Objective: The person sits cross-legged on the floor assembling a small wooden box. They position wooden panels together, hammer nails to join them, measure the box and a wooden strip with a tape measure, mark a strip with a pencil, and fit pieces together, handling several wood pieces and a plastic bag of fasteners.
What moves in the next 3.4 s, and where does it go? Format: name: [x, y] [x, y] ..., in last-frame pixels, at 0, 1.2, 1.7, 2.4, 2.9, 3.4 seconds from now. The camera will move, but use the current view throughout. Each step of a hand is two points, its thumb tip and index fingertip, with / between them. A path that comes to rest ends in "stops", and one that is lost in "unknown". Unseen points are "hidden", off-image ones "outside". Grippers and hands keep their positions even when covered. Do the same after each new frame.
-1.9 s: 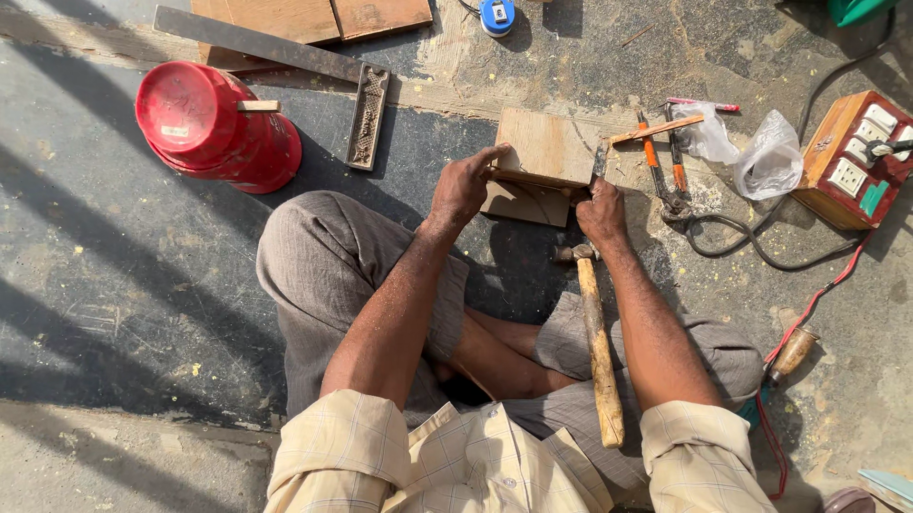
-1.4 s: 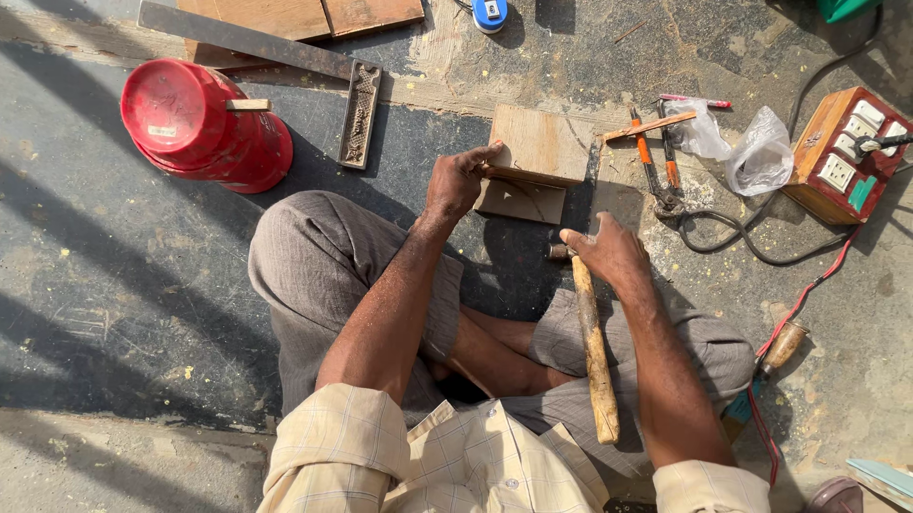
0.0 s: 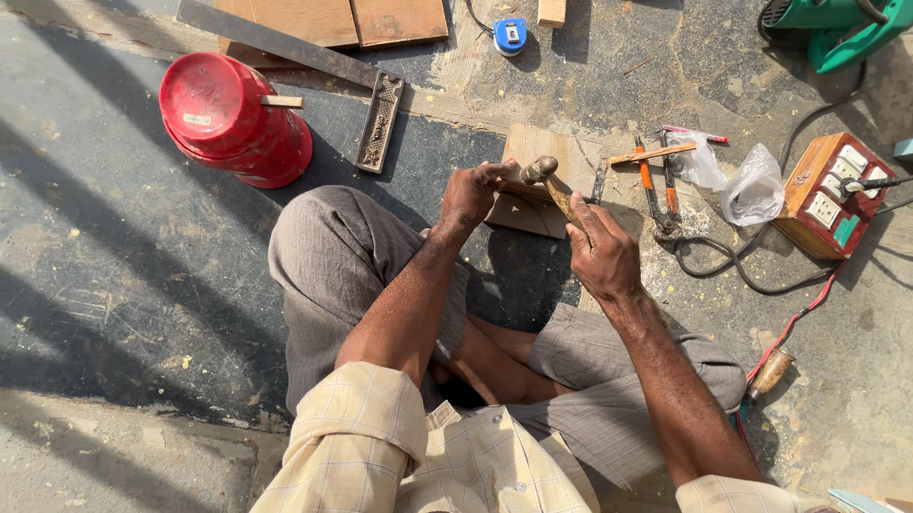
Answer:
wooden-handled hammer: [571, 208] [571, 212] [569, 217] [578, 221] [573, 320] [567, 223]
left hand: [499, 178]/[513, 166] [494, 180]/[511, 166] [495, 182]/[509, 167] [500, 180]/[510, 165] [513, 168]/[505, 151] [520, 166]/[525, 172]
right hand: [574, 227]/[580, 193] [565, 228]/[574, 196] [568, 231]/[577, 200] [568, 245]/[577, 211] [547, 300]/[561, 268] [569, 250]/[578, 220]

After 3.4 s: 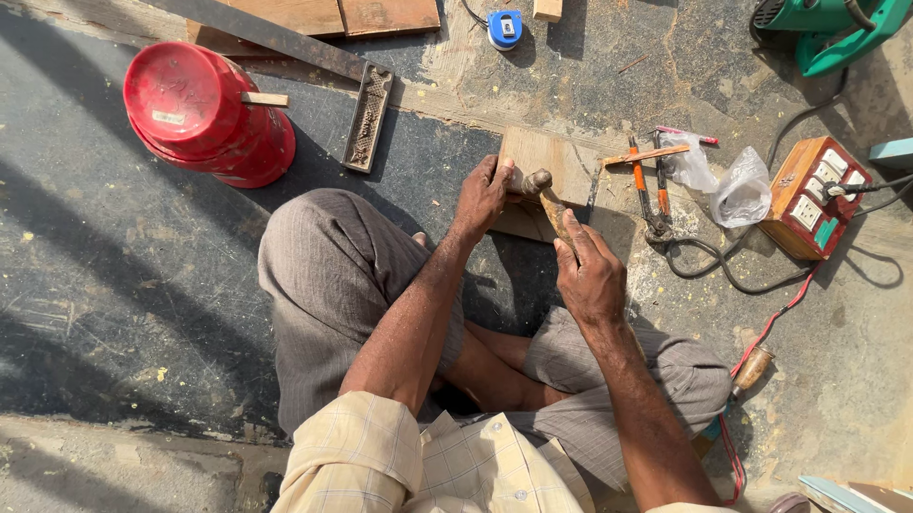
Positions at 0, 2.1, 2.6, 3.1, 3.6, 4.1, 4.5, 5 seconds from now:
small open wooden box: [544, 180] hidden [557, 268] [575, 249] [576, 242] [523, 205] [482, 134] [484, 141]
wooden-handled hammer: [562, 225] hidden hidden [523, 361] stops

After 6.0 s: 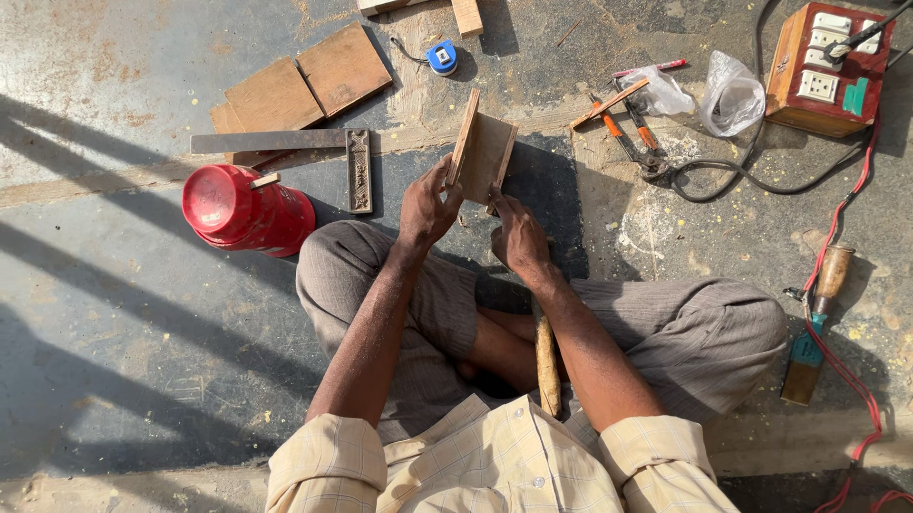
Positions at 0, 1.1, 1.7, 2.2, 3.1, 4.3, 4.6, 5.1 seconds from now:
small open wooden box: [484, 151] [489, 158] [498, 193] [508, 185] [504, 160] [515, 160] stops
blue and white tape measure: [442, 57] [442, 57] [442, 57] [581, 98] [489, 178] hidden hidden hidden
left hand: [456, 187]/[448, 153] [444, 157]/[448, 136] [459, 201]/[459, 183] [473, 198]/[472, 171] [485, 178]/[492, 163] [479, 167]/[491, 118] [477, 161]/[498, 118] [478, 168]/[499, 118]
right hand: [505, 225]/[494, 184] [542, 220]/[546, 207] [457, 107]/[448, 54] [579, 104]/[592, 86] [491, 190]/[504, 166] [588, 153]/[600, 157] [573, 150]/[584, 146] [595, 155]/[608, 151]

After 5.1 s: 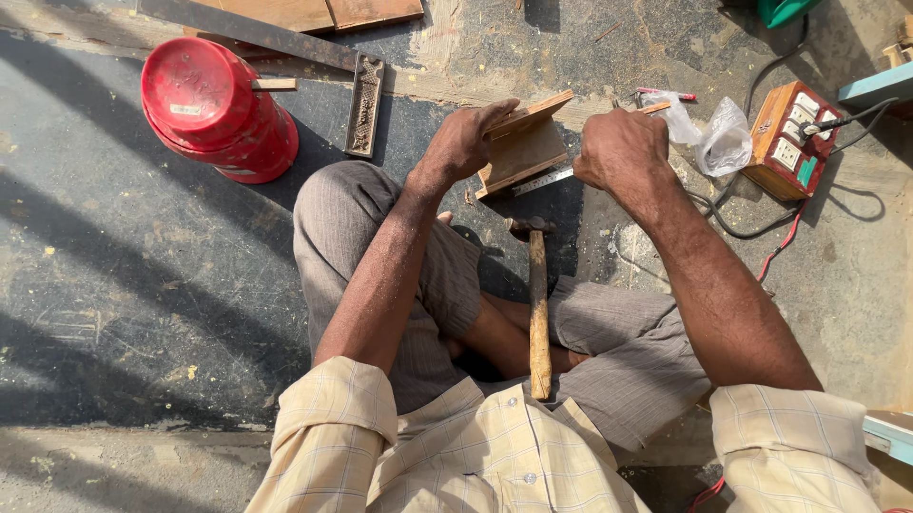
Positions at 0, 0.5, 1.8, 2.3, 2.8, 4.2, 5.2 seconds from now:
small open wooden box: [524, 145] [516, 153] [515, 149] [521, 143] [521, 144] [513, 165] [510, 165]
blue and white tape measure: hidden [584, 258] hidden hidden hidden [587, 199] [636, 219]
left hand: [477, 143]/[514, 99] [475, 146]/[504, 113] [469, 142]/[500, 108] [478, 148]/[512, 103] [478, 150]/[514, 101] [472, 137]/[478, 150] [470, 125]/[478, 140]
right hand: [597, 164]/[609, 164] [566, 235]/[561, 240] [597, 111]/[611, 118] [572, 65]/[593, 50] [567, 64]/[587, 51] [586, 175]/[579, 179] [625, 195]/[616, 196]

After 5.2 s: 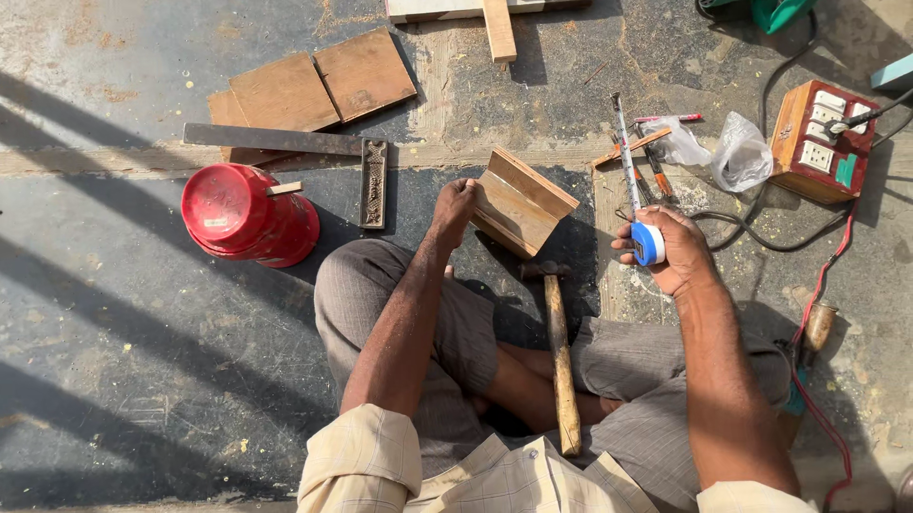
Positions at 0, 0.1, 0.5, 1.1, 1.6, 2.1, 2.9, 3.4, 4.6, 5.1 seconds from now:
blue and white tape measure: [646, 244] [608, 263] [538, 267] [527, 274] [525, 274] [525, 271] stops
left hand: [477, 172]/[488, 184] [473, 174]/[485, 183] [465, 180]/[478, 190] stops
right hand: [640, 216]/[633, 218] [611, 232]/[602, 236] [550, 238]/[540, 244] [538, 245]/[525, 247] [536, 245]/[523, 248] [537, 242]/[523, 246] [535, 241]/[520, 244] stops

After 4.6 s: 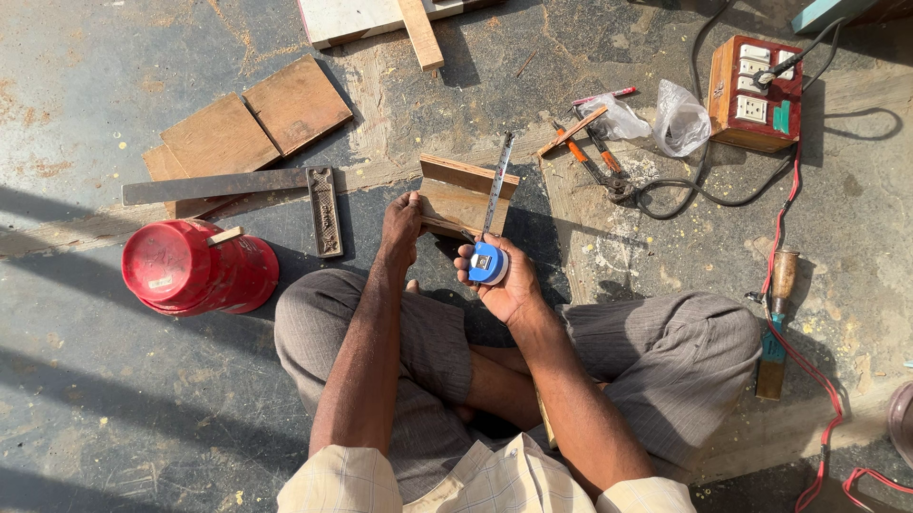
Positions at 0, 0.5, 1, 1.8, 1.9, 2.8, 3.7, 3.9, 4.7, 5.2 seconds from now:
small open wooden box: [465, 197] [469, 191] [469, 188] [468, 190] [469, 192] [467, 191] [434, 191] [420, 197] [403, 189] [403, 189]
wooden-handled hammer: [542, 406] [542, 406] [542, 406] [542, 406] [542, 406] [542, 406] [542, 406] [542, 406] [622, 305] hidden
blue and white tape measure: [488, 264] [490, 260] [493, 256] [489, 258] [489, 259] hidden [551, 261] [548, 286] [664, 221] hidden
left hand: [414, 186]/[429, 194] [415, 184]/[432, 188] [418, 180]/[434, 187] [417, 182]/[432, 187] [416, 182]/[432, 187] [415, 182]/[430, 187] [385, 190]/[397, 196] [370, 198]/[384, 208] [293, 382]/[271, 369] [532, 232]/[519, 192]

